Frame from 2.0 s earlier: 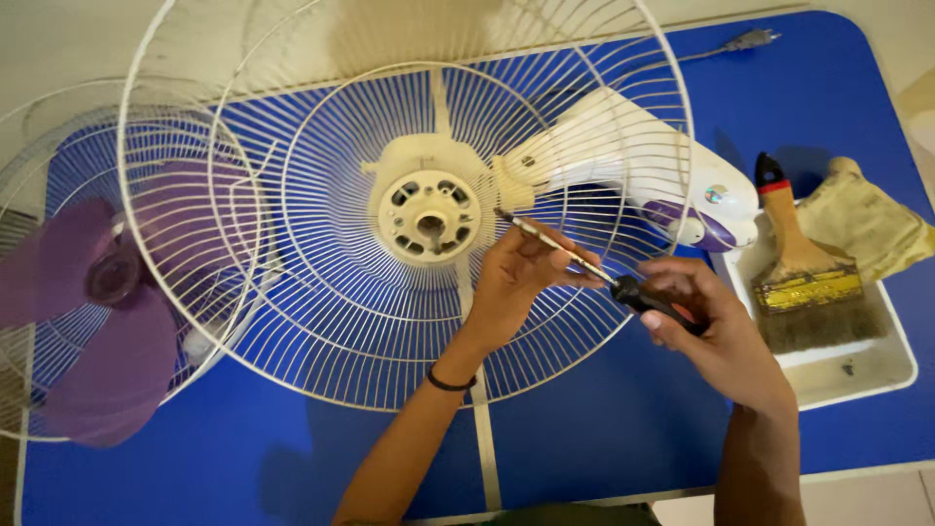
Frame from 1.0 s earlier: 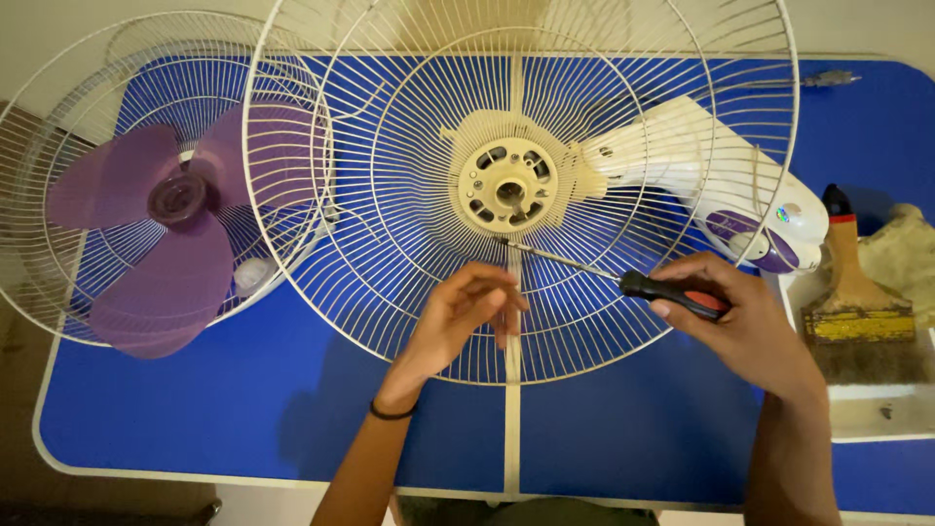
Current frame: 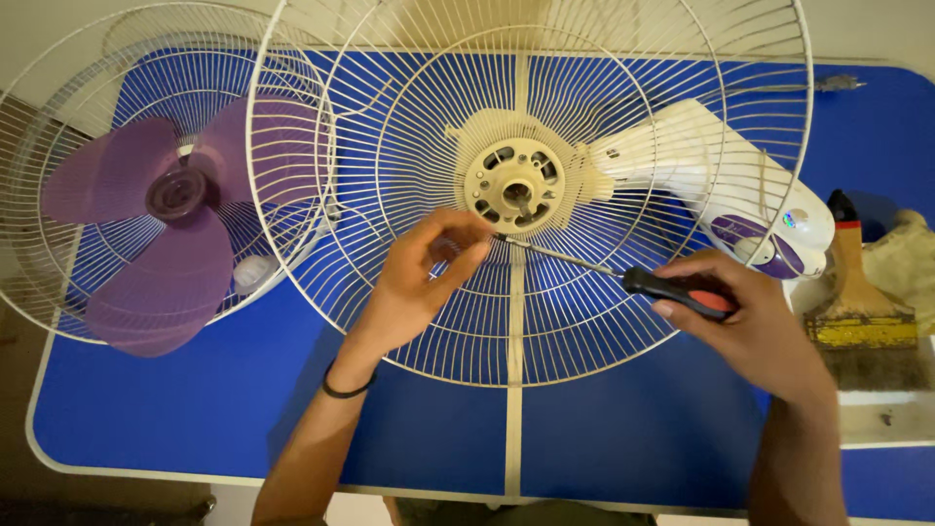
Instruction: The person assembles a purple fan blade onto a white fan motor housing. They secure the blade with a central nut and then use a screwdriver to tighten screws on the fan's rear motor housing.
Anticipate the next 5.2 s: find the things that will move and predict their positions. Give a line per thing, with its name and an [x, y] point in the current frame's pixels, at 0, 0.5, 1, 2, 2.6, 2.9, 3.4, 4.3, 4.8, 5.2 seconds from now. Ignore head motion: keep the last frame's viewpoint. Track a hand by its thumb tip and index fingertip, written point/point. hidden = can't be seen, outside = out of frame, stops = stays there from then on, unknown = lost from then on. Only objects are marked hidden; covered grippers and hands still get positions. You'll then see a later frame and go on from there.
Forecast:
black and red screwdriver: [631, 279] [703, 183] [657, 193] [597, 210] [583, 212] [589, 205] [591, 209] [565, 207] [574, 210] [576, 212]
small dark screw: [500, 237] [528, 152] hidden hidden hidden hidden hidden hidden hidden hidden
left hand: [485, 252]/[490, 234] [512, 169]/[525, 149] [528, 174]/[537, 138] [528, 171]/[536, 142] [530, 170]/[539, 136] [529, 168]/[537, 137] [528, 167]/[533, 135] [523, 164]/[530, 129] [562, 242]/[592, 177] [574, 234]/[595, 181]
right hand: [660, 312]/[663, 275] [765, 220]/[835, 154] [682, 248]/[754, 198] [575, 258]/[660, 222] [558, 263]/[630, 230] [574, 256]/[640, 216] [572, 261]/[653, 223] [575, 254]/[583, 217] [589, 253]/[631, 232] [587, 252]/[631, 221]

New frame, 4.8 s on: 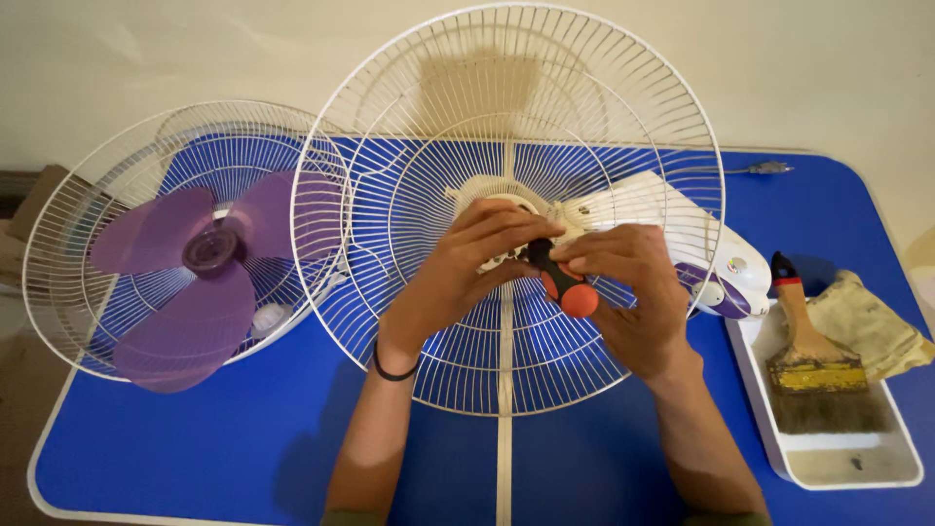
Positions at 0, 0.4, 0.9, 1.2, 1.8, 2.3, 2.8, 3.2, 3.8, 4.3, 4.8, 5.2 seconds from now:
black and red screwdriver: [541, 253] [542, 254] [537, 261] [530, 263] stops
left hand: [535, 280]/[552, 229] [543, 273]/[554, 230] [527, 281]/[554, 236] [529, 270]/[544, 235] [527, 279]/[543, 243] [519, 277]/[549, 239] [524, 279]/[555, 237] [526, 273]/[549, 243] [525, 275]/[545, 238] [526, 289]/[556, 244] [527, 279]/[538, 245] [522, 280]/[553, 246]
right hand: [555, 287]/[580, 265] [553, 286]/[579, 257] [540, 306]/[559, 265] [534, 309]/[554, 259] [517, 312]/[560, 278] [519, 305]/[532, 273] [523, 310]/[545, 273] [526, 324]/[550, 283] [532, 310]/[548, 281] [528, 314]/[544, 286] [514, 321]/[558, 286] [529, 314]/[553, 290]

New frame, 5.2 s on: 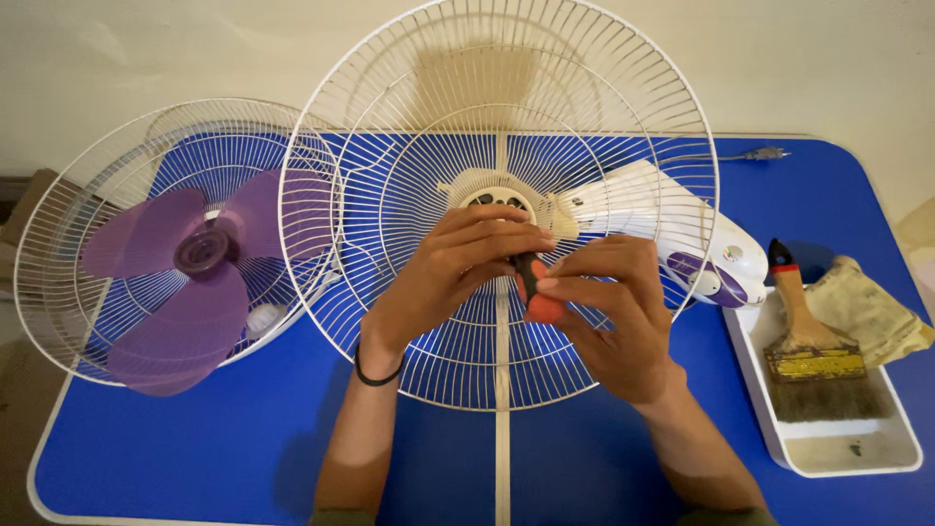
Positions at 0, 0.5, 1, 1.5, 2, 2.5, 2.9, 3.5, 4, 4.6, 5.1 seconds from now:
left hand: [520, 275]/[551, 239] [525, 268]/[535, 230] [522, 261]/[529, 225] [519, 270]/[542, 230] [527, 277]/[548, 236] [534, 267]/[532, 233] [526, 272]/[550, 229] [531, 281]/[558, 235] [530, 279]/[546, 242] [528, 273]/[536, 238] [524, 265]/[534, 231]
right hand: [528, 310]/[552, 286] [518, 317]/[544, 274] [531, 294]/[548, 272] [526, 303]/[533, 287] [526, 308]/[543, 296] [525, 310]/[551, 298] [527, 310]/[546, 293] [522, 316]/[525, 305] [521, 318]/[539, 298] [522, 317]/[543, 296] [528, 310]/[543, 278]

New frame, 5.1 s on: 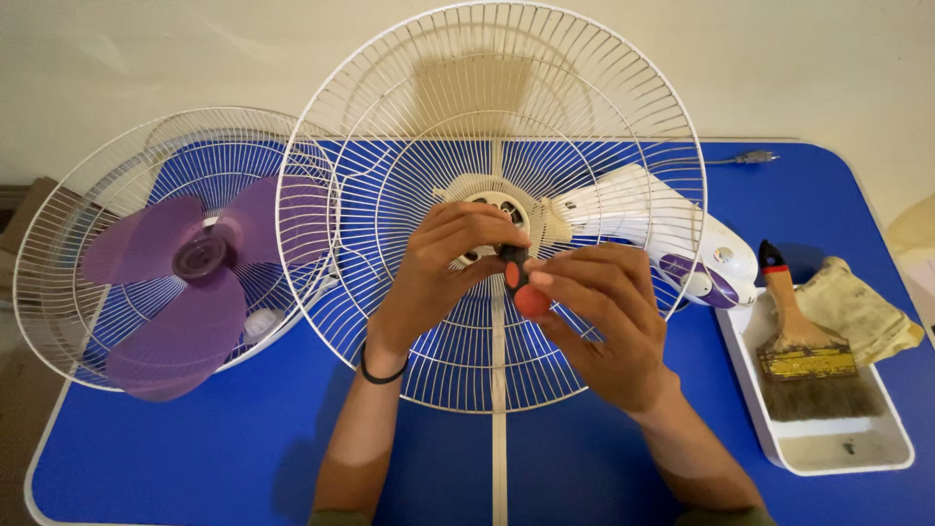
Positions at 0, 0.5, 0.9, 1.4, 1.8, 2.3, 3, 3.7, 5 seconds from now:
black and red screwdriver: [513, 257] [519, 261] [523, 253] [519, 254] [516, 260] [541, 248] [559, 238] stops
left hand: [516, 268]/[525, 235] [515, 279]/[538, 236] [533, 267]/[530, 232] [527, 265]/[526, 232] [510, 273]/[533, 234] [502, 234]/[509, 211] [476, 227]/[482, 201] [478, 226]/[482, 200] [486, 228]/[486, 206]
right hand: [521, 312]/[535, 280] [520, 312]/[525, 290] [519, 313]/[540, 294] [519, 317]/[541, 295] [526, 315]/[510, 307] [547, 296]/[562, 260] [578, 278]/[616, 242] [579, 275]/[622, 239] [583, 275]/[635, 244]

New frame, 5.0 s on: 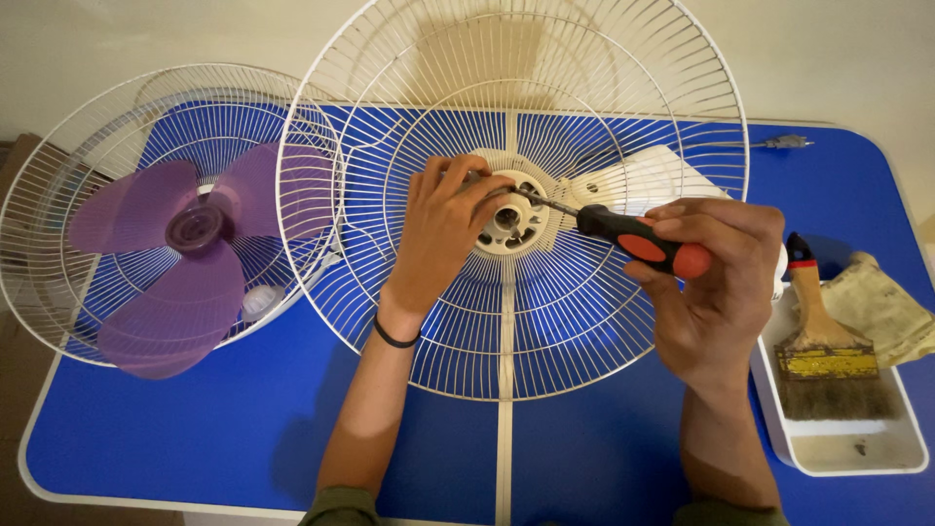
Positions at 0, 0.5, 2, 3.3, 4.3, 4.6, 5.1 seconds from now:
black and red screwdriver: [592, 221] [591, 223] [593, 222] [607, 226] [829, 268] [849, 363] [878, 361]
left hand: [507, 207]/[508, 184] [508, 208]/[507, 184] [507, 209]/[506, 183] [508, 208]/[506, 189] [703, 327]/[714, 310] [782, 364]/[780, 346] [779, 366]/[779, 353]
right hand: [611, 260]/[671, 228] [612, 259]/[674, 231] [617, 259]/[679, 227] [652, 253]/[719, 236] [793, 277]/[782, 252] [813, 369]/[818, 351] [828, 348]/[890, 330]

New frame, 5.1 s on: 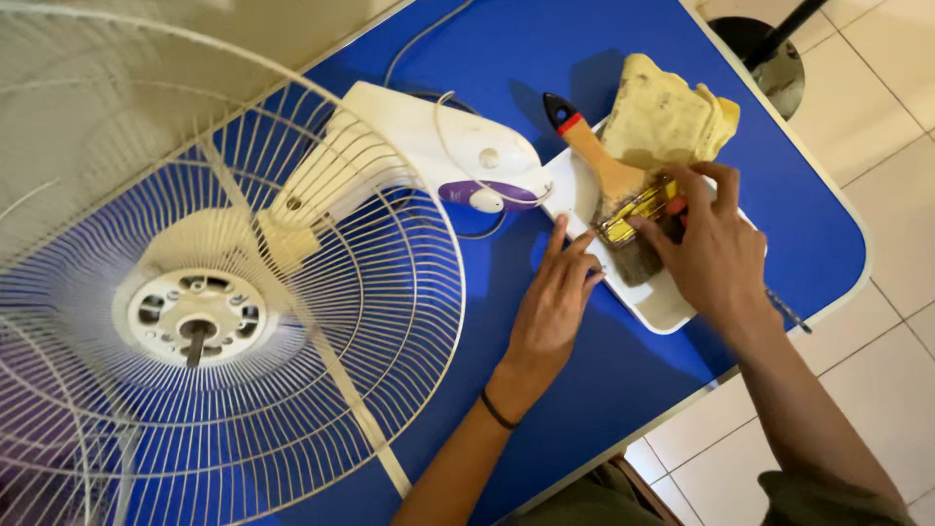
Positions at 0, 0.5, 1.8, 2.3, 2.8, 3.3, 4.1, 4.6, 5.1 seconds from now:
black and red screwdriver: [678, 216] [694, 234] [593, 263] [509, 300] [388, 347] [281, 395] [308, 337] [291, 346] [274, 348]
small dark screw: hidden hidden [537, 239] [442, 265] [343, 297] [270, 301] [147, 308] [122, 335] [115, 348]
left hand: [599, 278]/[593, 266] [597, 261]/[602, 242] [534, 253]/[526, 227] [446, 272]/[439, 249] [348, 313]/[330, 274] [342, 345]/[336, 321] [280, 328]/[312, 301] [276, 325]/[312, 311] [267, 321]/[298, 312]
right hand: [635, 225]/[677, 177] [653, 235]/[694, 190] [545, 258]/[548, 228] [461, 300]/[459, 262] [349, 349]/[317, 308] [326, 394]/[305, 369] [349, 399]/[354, 388] [321, 414]/[321, 403] [291, 416]/[272, 414]

